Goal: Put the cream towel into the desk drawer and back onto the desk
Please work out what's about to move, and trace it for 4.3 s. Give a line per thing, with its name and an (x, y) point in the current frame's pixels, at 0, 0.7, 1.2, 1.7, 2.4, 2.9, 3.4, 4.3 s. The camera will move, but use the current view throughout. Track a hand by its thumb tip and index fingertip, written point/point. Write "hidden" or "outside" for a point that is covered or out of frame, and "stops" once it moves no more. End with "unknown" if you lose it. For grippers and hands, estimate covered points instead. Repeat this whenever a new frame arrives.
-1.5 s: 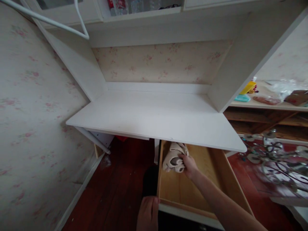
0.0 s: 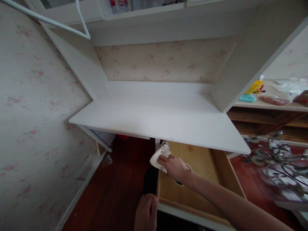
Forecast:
cream towel: (162, 158) (191, 201) (251, 200) (234, 205) (224, 160) (253, 176) outside (210, 161)
wooden desk drawer with white front: (198, 181) (198, 181) (198, 181) (198, 181) (198, 181) (200, 183) (196, 159) (185, 149)
left hand: (154, 199)/(158, 203) (171, 195)/(174, 196) (178, 199)/(177, 201) (178, 199)/(175, 204) (176, 201)/(176, 204) (188, 223)/(188, 203) (183, 165)/(185, 153) (163, 130)/(160, 124)
right hand: (168, 167)/(159, 163) (214, 222)/(200, 220) (289, 220)/(251, 190) (249, 216)/(226, 199) (215, 162)/(209, 159) (271, 178)/(257, 160) outside (213, 158)/(211, 154)

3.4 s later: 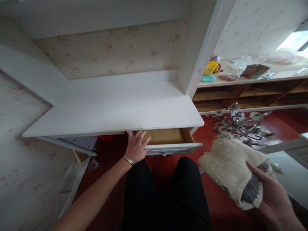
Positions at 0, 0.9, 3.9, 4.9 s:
cream towel: (235, 168) (177, 139) (178, 138) hidden
wooden desk drawer with white front: (166, 141) (160, 135) stops
left hand: (150, 149)/(151, 138) (131, 122)/(130, 117) stops
right hand: (244, 163)/(237, 153) (179, 137)/(177, 133) (178, 135)/(180, 130) unknown

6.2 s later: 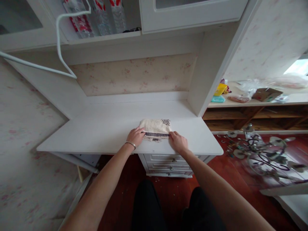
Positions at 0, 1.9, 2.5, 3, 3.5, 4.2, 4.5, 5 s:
left hand: (143, 135)/(145, 134) (131, 139)/(129, 134) stops

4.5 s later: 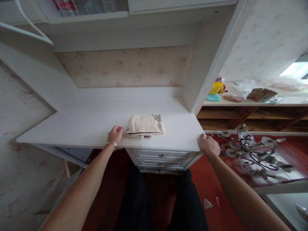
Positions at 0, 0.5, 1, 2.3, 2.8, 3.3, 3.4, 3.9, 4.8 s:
wooden desk drawer with white front: (162, 154) (162, 154) (162, 154) (162, 154) (165, 164) (167, 182) (167, 187) (167, 189) (164, 188)
left hand: (120, 128)/(120, 128) (121, 128)/(120, 131) (120, 127)/(120, 130) (121, 128)/(121, 131) (121, 128)/(121, 131) (122, 129)/(122, 132) (123, 129)/(123, 132) (140, 141)/(138, 132) (143, 140)/(143, 133)
right hand: (203, 135)/(204, 138) (203, 135)/(204, 139) (211, 149)/(205, 148) (163, 160)/(160, 156) (163, 179)/(162, 180) (169, 230)/outside outside outside outside

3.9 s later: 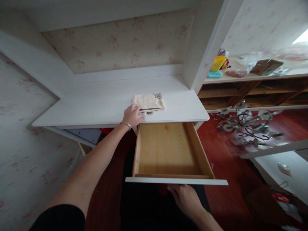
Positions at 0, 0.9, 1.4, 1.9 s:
left hand: (144, 116)/(141, 109) (147, 114)/(146, 109) (144, 124)/(147, 114) (144, 123)/(147, 112)

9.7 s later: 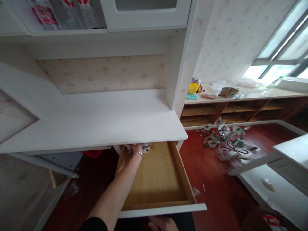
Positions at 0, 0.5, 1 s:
cream towel: (141, 148) (163, 150) (172, 164)
left hand: (143, 139)/(140, 138) (164, 144)/(162, 141) (174, 170)/(175, 168)

